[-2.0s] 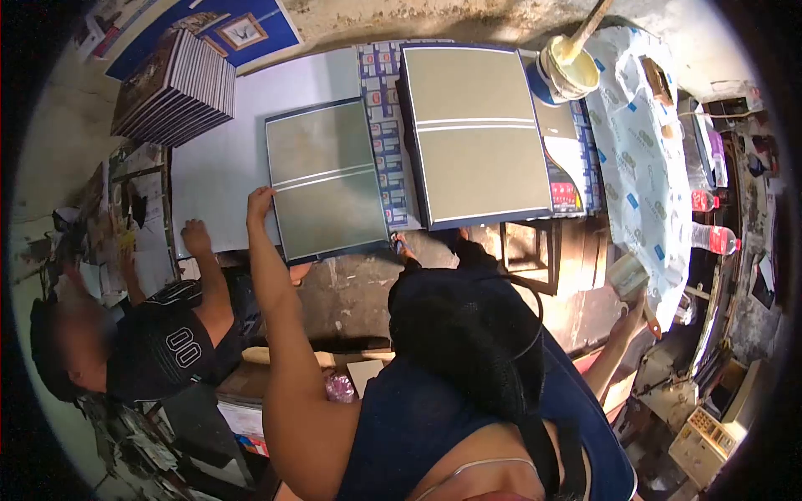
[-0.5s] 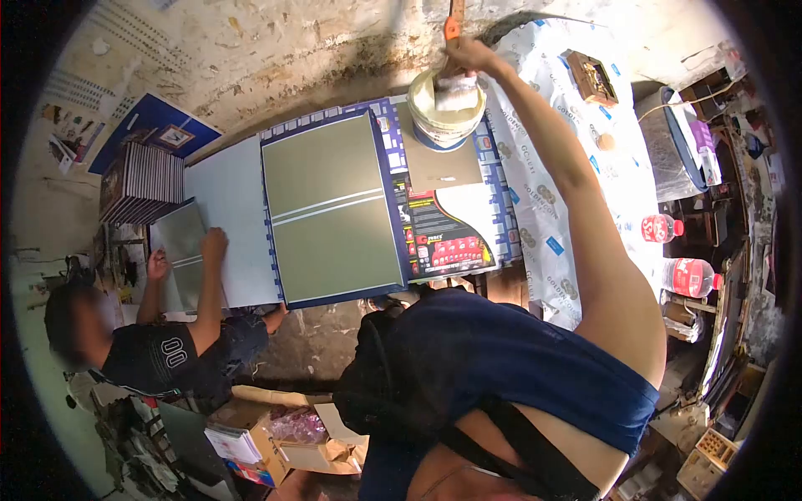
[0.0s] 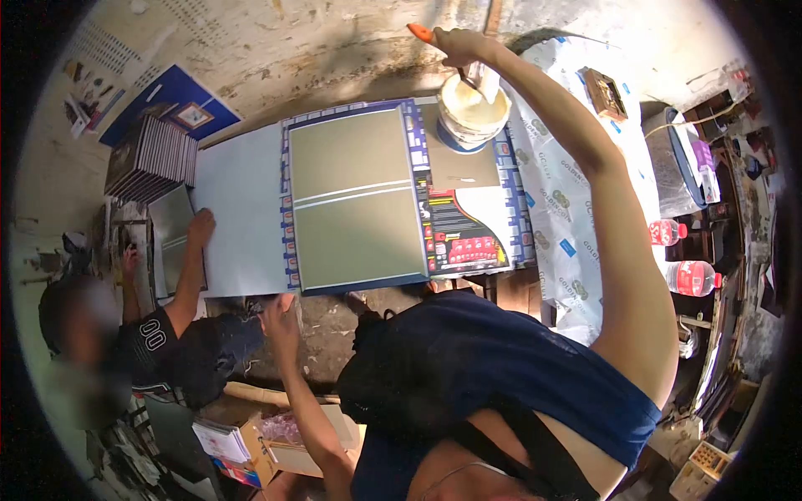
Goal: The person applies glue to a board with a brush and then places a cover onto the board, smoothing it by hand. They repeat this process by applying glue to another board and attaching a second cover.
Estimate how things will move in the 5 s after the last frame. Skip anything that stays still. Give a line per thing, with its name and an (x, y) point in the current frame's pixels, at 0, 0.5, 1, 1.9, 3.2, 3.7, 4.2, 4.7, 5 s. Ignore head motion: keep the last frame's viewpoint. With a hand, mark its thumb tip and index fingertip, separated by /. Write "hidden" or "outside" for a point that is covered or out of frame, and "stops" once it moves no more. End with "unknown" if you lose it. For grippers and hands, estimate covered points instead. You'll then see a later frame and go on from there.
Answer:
wide brush with orange-tipped handle: (459, 60) (362, 132) (371, 209) (456, 242) (507, 150) (389, 87) (427, 165) (438, 184) (392, 127)
left hand: (291, 308)/(282, 297) (325, 293)/(309, 245) (324, 288)/(309, 245) (330, 302)/(318, 265) (336, 288)/(325, 271) (336, 296)/(326, 275) (332, 299)/(325, 272) (334, 305)/(328, 271) (330, 308)/(326, 273)
right hand: (444, 56)/(439, 39) (357, 129)/(368, 124) (360, 207)/(376, 206) (443, 240)/(450, 229) (496, 140)/(503, 143) (375, 94)/(384, 91) (408, 164)/(416, 162) (423, 190)/(426, 179) (392, 137)/(399, 128)

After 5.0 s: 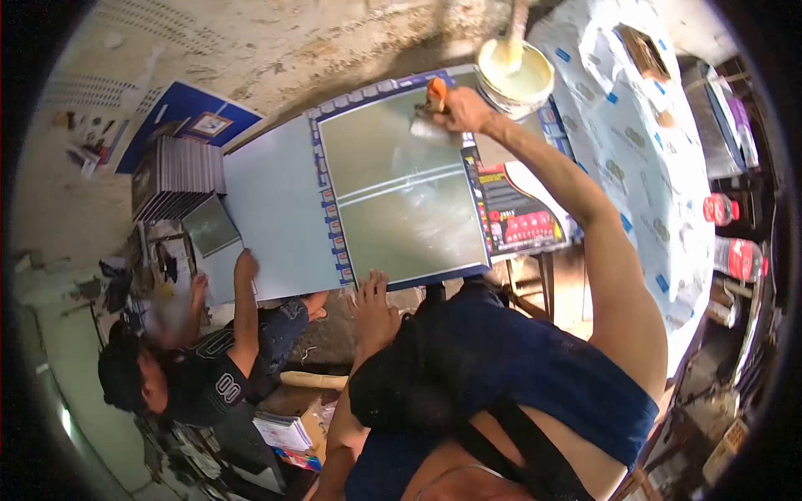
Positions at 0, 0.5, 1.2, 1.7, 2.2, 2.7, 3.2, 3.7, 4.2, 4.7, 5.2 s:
wide brush with orange-tipped handle: (432, 108) (407, 54) (306, 83) (303, 131) (363, 134) (432, 41) (364, 141) (290, 112) (358, 144) (419, 119) (503, 118)
right hand: (434, 119)/(439, 108) (405, 67)/(406, 60) (312, 94)/(317, 86) (304, 155)/(317, 140) (356, 138)/(361, 135) (419, 52)/(429, 48) (358, 146)/(360, 137) (298, 120)/(303, 113) (357, 160)/(357, 149) (413, 132)/(417, 125) (489, 115)/(495, 117)

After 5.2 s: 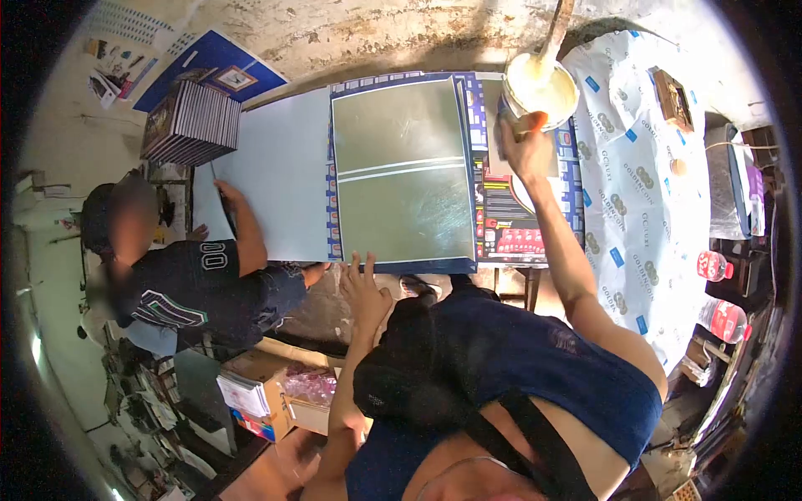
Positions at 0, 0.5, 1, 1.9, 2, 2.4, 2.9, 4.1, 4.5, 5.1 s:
wide brush with orange-tipped handle: (519, 129) (460, 94) (503, 182) (547, 276) (556, 269) (555, 178) (421, 31) (334, 90) (333, 65) (464, 60)
left hand: (379, 289)/(370, 254) (369, 286)/(359, 256) (363, 290)/(357, 259) (367, 291)/(356, 259) (367, 290)/(356, 257) (372, 277)/(365, 253) (442, 251)/(425, 228) (400, 251)/(367, 236) stops
right hand: (505, 122)/(511, 126) (441, 98)/(454, 99) (483, 178)/(495, 195) (538, 263)/(543, 271) (542, 254)/(548, 256) (545, 167)/(549, 174) (411, 44)/(413, 41) (329, 110)/(332, 103) (330, 76)/(339, 68) (458, 57)/(463, 51)

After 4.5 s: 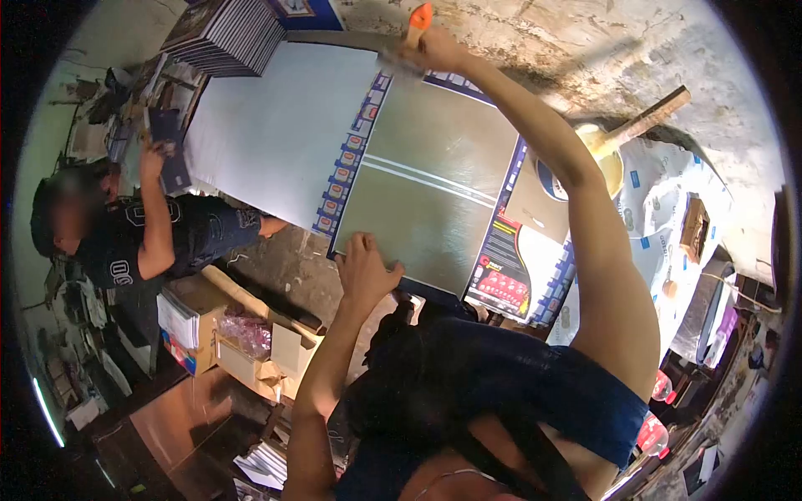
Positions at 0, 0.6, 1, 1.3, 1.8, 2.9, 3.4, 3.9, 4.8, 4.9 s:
wide brush with orange-tipped handle: (411, 43) (541, 105) (447, 217) (403, 177) (345, 207) (338, 260) (317, 288) (323, 284) (406, 347) (417, 331)
left hand: (397, 266)/(370, 237) (397, 268)/(372, 239) (430, 110)/(413, 105) (444, 103)/(421, 92) (448, 92)/(444, 75) (444, 115)/(446, 88) (441, 115)/(442, 92) (442, 120)/(441, 100) (358, 193)/(356, 175) (335, 261)/(337, 241)
right hand: (402, 52)/(414, 48) (538, 100)/(544, 95) (447, 210)/(445, 203) (404, 182)/(397, 169) (346, 206)/(341, 193) (339, 273)/(338, 254) (324, 290)/(315, 272) (321, 292)/(319, 277) (392, 335)/(399, 330) (404, 320)/(413, 314)

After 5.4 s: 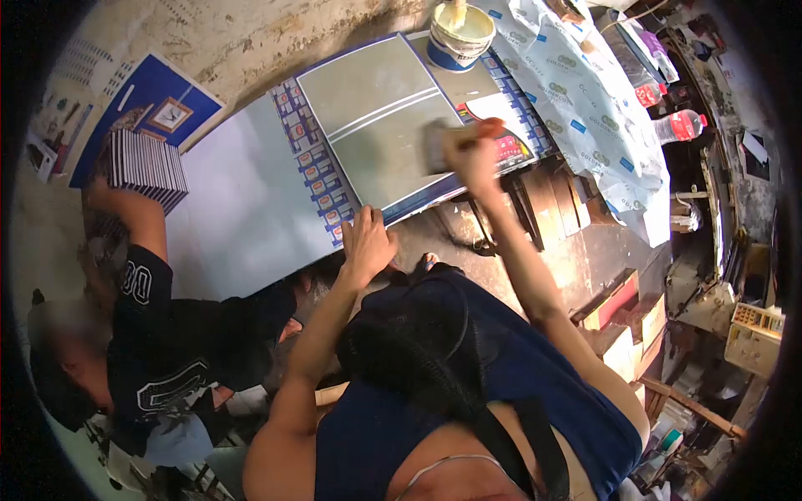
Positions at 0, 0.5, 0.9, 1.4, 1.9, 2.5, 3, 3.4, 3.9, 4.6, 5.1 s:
wide brush with orange-tipped handle: (456, 139) (459, 119) (557, 124) (595, 129) (506, 47) (291, 80) (361, 76) (406, 103) (505, 161) (417, 175) (400, 153)
navy book cover with grey board lining: (383, 116) (383, 116) (383, 116) (377, 120) (365, 119) (356, 118) (359, 122) (365, 126) stops
left hand: (390, 232)/(375, 213) (401, 229)/(377, 212) (379, 186)/(367, 199) (330, 122)/(316, 137) (336, 136)/(306, 123) (389, 182)/(361, 161) (304, 140)/(306, 144) (307, 144)/(308, 148) (311, 146)/(311, 148) stops
right hand: (441, 134)/(456, 148) (450, 118)/(461, 127) (556, 120)/(555, 125) (603, 122)/(597, 121) (496, 46)/(498, 39) (299, 74)/(290, 70) (344, 78)/(356, 75) (401, 101)/(409, 100) (491, 148)/(501, 159) (427, 178)/(414, 177) (393, 150)/(400, 153)

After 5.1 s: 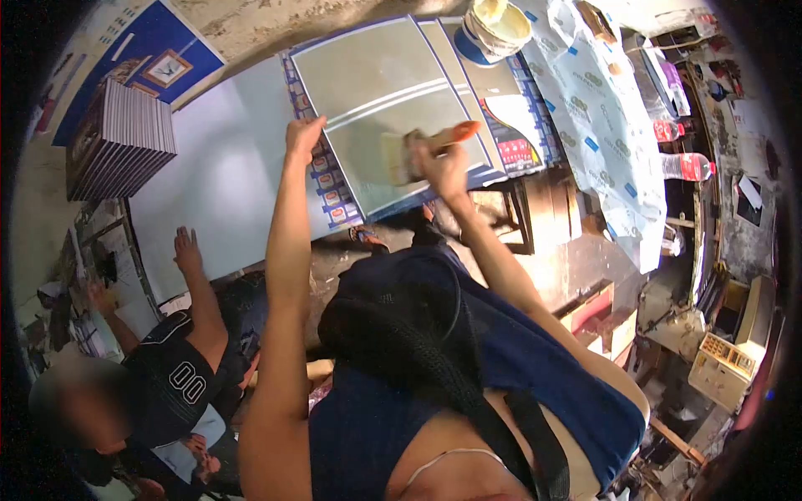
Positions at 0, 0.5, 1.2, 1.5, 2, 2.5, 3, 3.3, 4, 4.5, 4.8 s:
wide brush with orange-tipped handle: (426, 147) (472, 170) (617, 224) (611, 79) (507, 10) outside outside (430, 20) (477, 125) (596, 134) (511, 109)
navy book cover with grey board lining: (386, 104) (386, 103) (266, 187) stops
left hand: (323, 121)/(324, 128) (322, 127)/(322, 136) (214, 204)/(214, 205) (216, 198)/(206, 195) (337, 279)/(334, 287) (392, 314)/(382, 320) (425, 220)/(391, 213) (422, 203)/(390, 150) (419, 209)/(388, 153) stops
right hand: (420, 143)/(425, 146) (465, 168)/(474, 174) (628, 229)/(622, 225) (615, 77)/(608, 71) (500, 8)/(505, 10) outside outside (421, 23)/(418, 7) (470, 123)/(480, 121) (595, 131)/(592, 128) (501, 109)/(491, 84)

